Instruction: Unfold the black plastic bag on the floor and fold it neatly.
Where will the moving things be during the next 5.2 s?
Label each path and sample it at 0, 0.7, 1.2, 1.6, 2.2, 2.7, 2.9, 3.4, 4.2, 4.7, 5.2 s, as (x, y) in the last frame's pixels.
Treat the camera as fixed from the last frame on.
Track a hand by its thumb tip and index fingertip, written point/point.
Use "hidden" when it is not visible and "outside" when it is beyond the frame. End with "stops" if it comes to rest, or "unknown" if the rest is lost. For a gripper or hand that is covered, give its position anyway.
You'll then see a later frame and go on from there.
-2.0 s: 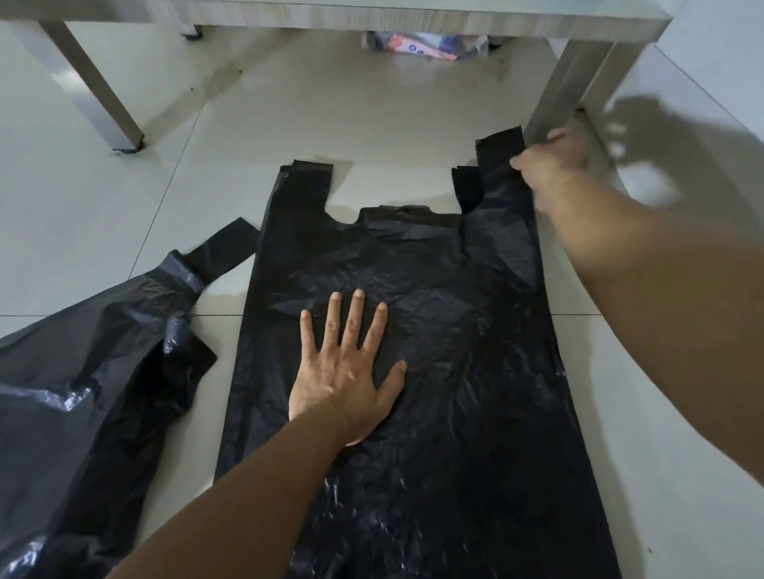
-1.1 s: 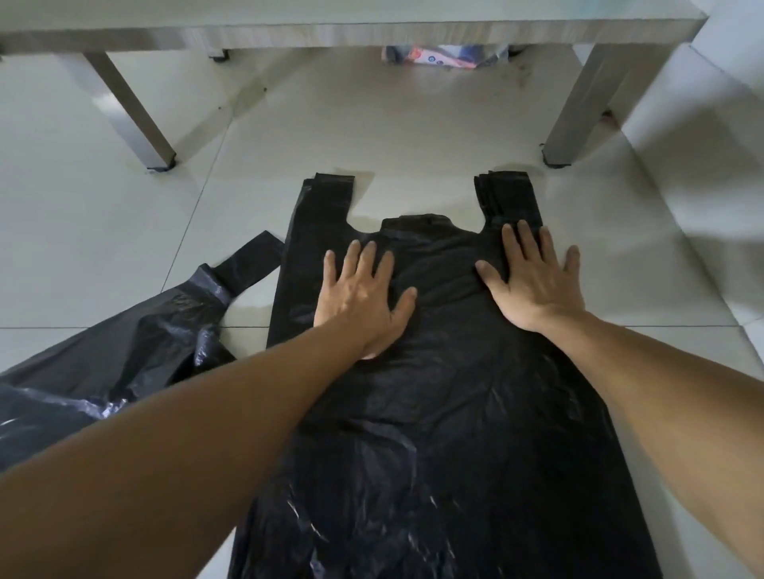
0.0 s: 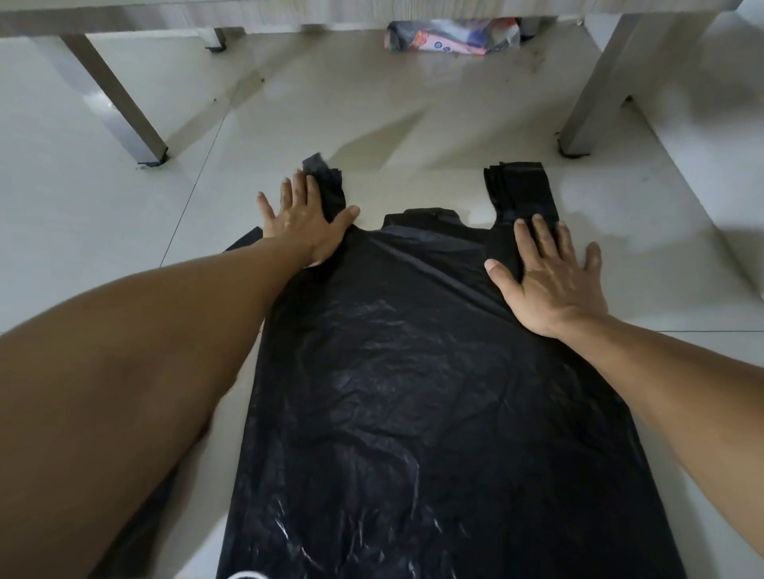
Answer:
stack of flat black plastic bags: (432, 382) (433, 444) stops
wrinkled black plastic bag: (125, 543) (125, 543) (125, 543) (125, 543) (10, 521) (40, 506) (39, 493) (26, 478) outside (510, 265) (451, 316)
left hand: (354, 209)/(310, 177) (427, 414)/(394, 337) (392, 510)/(361, 409) outside/(336, 489) outside outside outside outside unknown
right hand: (492, 259)/(521, 219) (505, 329)/(513, 278) (471, 498)/(486, 412) outside/(506, 483) outside/(46, 549) outside outside unknown

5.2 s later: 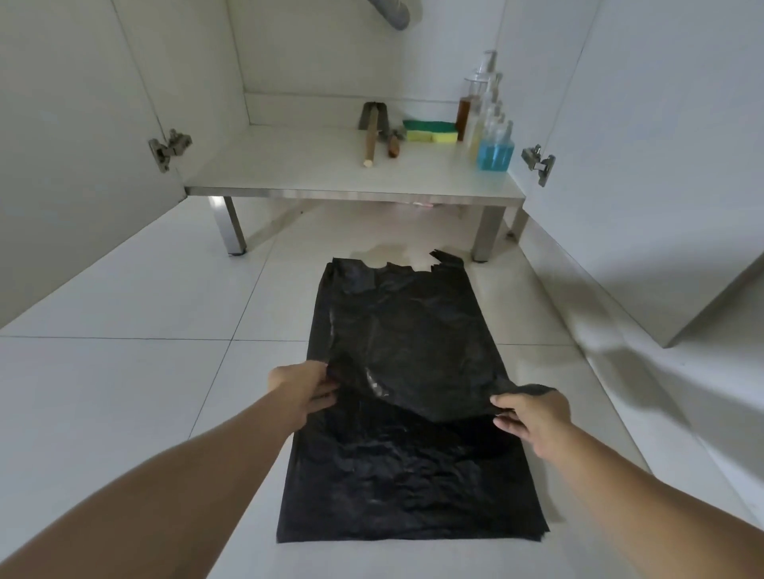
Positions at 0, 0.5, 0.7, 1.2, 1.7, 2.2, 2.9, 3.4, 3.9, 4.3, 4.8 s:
wrinkled black plastic bag: (412, 334) (415, 359) (402, 366) (400, 364) (402, 376) (402, 385) (400, 381) stops
left hand: (324, 377)/(329, 374) (346, 386)/(370, 362) (315, 425)/(329, 403) (316, 443)/(297, 406) (301, 478)/(281, 427) (299, 480)/(286, 442) (399, 467)/(393, 424) (374, 465)/(363, 415) (400, 464)/(391, 419) (394, 465)/(382, 420) (393, 465)/(382, 419)
right hand: (489, 403)/(504, 401) (478, 438)/(486, 425) (478, 442)/(483, 438) (497, 447)/(493, 441) (511, 503)/(526, 472) (519, 519)/(535, 485) (425, 462)/(430, 425) (426, 466)/(435, 425) (426, 466)/(435, 424) (408, 462)/(419, 423) (454, 460)/(466, 422)

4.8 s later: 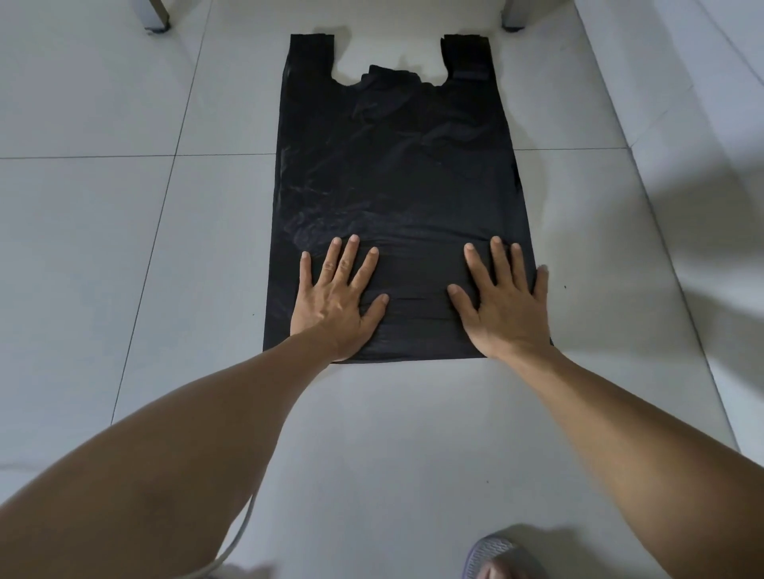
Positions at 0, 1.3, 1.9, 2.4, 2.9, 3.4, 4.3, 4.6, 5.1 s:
wrinkled black plastic bag: (399, 201) (402, 210) (404, 218) (402, 227) (404, 237) (398, 238) (404, 237) (404, 232) (402, 231)
left hand: (385, 291)/(372, 243) (342, 215)/(321, 176) (378, 212)/(357, 171) (372, 209)/(353, 168) (408, 190)/(403, 150) (350, 124)/(318, 87) (367, 144)/(349, 109) (365, 128)/(344, 97) (336, 89)/(305, 64)
right hand: (456, 285)/(474, 245) (421, 258)/(433, 222) (420, 252)/(430, 219) (442, 176)/(453, 146) (441, 176)/(459, 144) (443, 174)/(459, 143) (433, 107)/(449, 83) stops

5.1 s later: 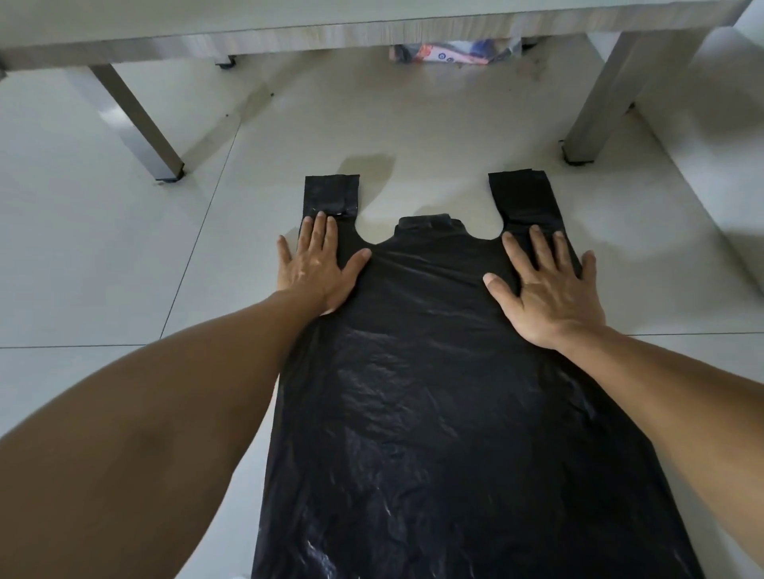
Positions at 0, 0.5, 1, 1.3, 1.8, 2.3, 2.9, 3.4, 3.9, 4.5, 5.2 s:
wrinkled black plastic bag: (448, 406) (448, 411) (441, 403) (444, 406) (445, 413) (445, 413) (445, 413) (433, 399) (430, 400) (434, 408) (435, 411)
left hand: (364, 249)/(327, 217) (419, 282)/(369, 242) (419, 282)/(369, 240) (420, 281)/(369, 240) (406, 283)/(385, 288) (460, 381)/(438, 319) (489, 319)/(470, 265) stops
right hand: (490, 272)/(510, 231) (490, 273)/(517, 230) (482, 234)/(517, 202) (491, 229)/(517, 203) (514, 404)/(510, 343) (534, 335)/(531, 299) (547, 325)/(548, 296) (509, 218)/(525, 219) (530, 188)/(536, 187) (505, 213)/(528, 209) (489, 196)/(486, 164)

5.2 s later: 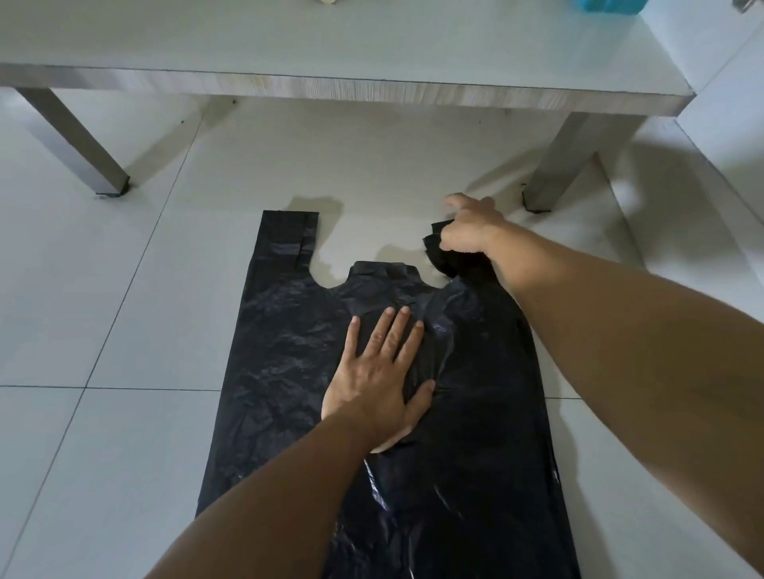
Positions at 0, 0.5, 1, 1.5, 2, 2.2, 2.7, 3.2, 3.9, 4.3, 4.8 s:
left hand: (433, 376)/(419, 315) (433, 375)/(420, 315) (434, 377)/(431, 320) (448, 381)/(448, 317) (491, 384)/(490, 321) (489, 384)/(491, 321) (489, 384)/(490, 321) (489, 384)/(491, 319) (492, 384)/(482, 305) (439, 368)/(447, 311) (434, 372)/(421, 313)
right hand: (447, 241)/(448, 205) (464, 242)/(467, 215) (475, 211)/(488, 193) (492, 228)/(499, 225) (468, 234)/(491, 222) (465, 275)/(482, 269) (463, 288)/(484, 279) (479, 279)/(487, 263) (512, 302)/(507, 291) (535, 352)/(497, 344) (448, 326)/(475, 280)

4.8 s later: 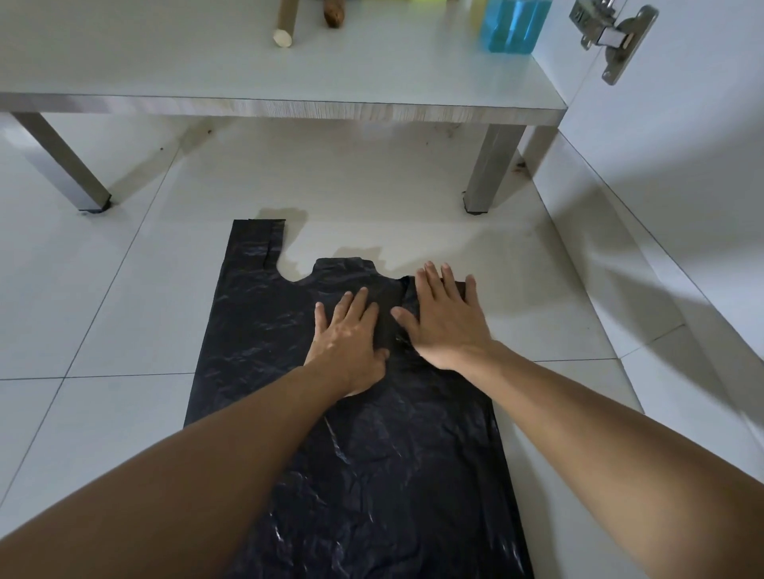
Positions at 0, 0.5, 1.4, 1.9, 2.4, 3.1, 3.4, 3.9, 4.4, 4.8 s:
wrinkled black plastic bag: (346, 427) (346, 427) (356, 422) (351, 420) (347, 427) (345, 430) (351, 431) (349, 445) stops
left hand: (388, 346)/(375, 297) (380, 350)/(363, 299) (263, 266)/(232, 263) (251, 250)/(246, 244) (226, 274)/(228, 238) (225, 267)/(222, 236) (214, 301)/(217, 260) (212, 317)/(225, 316) (278, 359)/(283, 331) (254, 352)/(271, 344)
right hand: (397, 304)/(420, 267) (402, 329)/(422, 285) (355, 320)/(364, 274) (354, 320)/(363, 274) (353, 323)/(363, 275) (228, 343)/(227, 300) (290, 334)/(278, 328) (420, 305)/(417, 296) (405, 357)/(408, 333) (431, 348)/(428, 349)

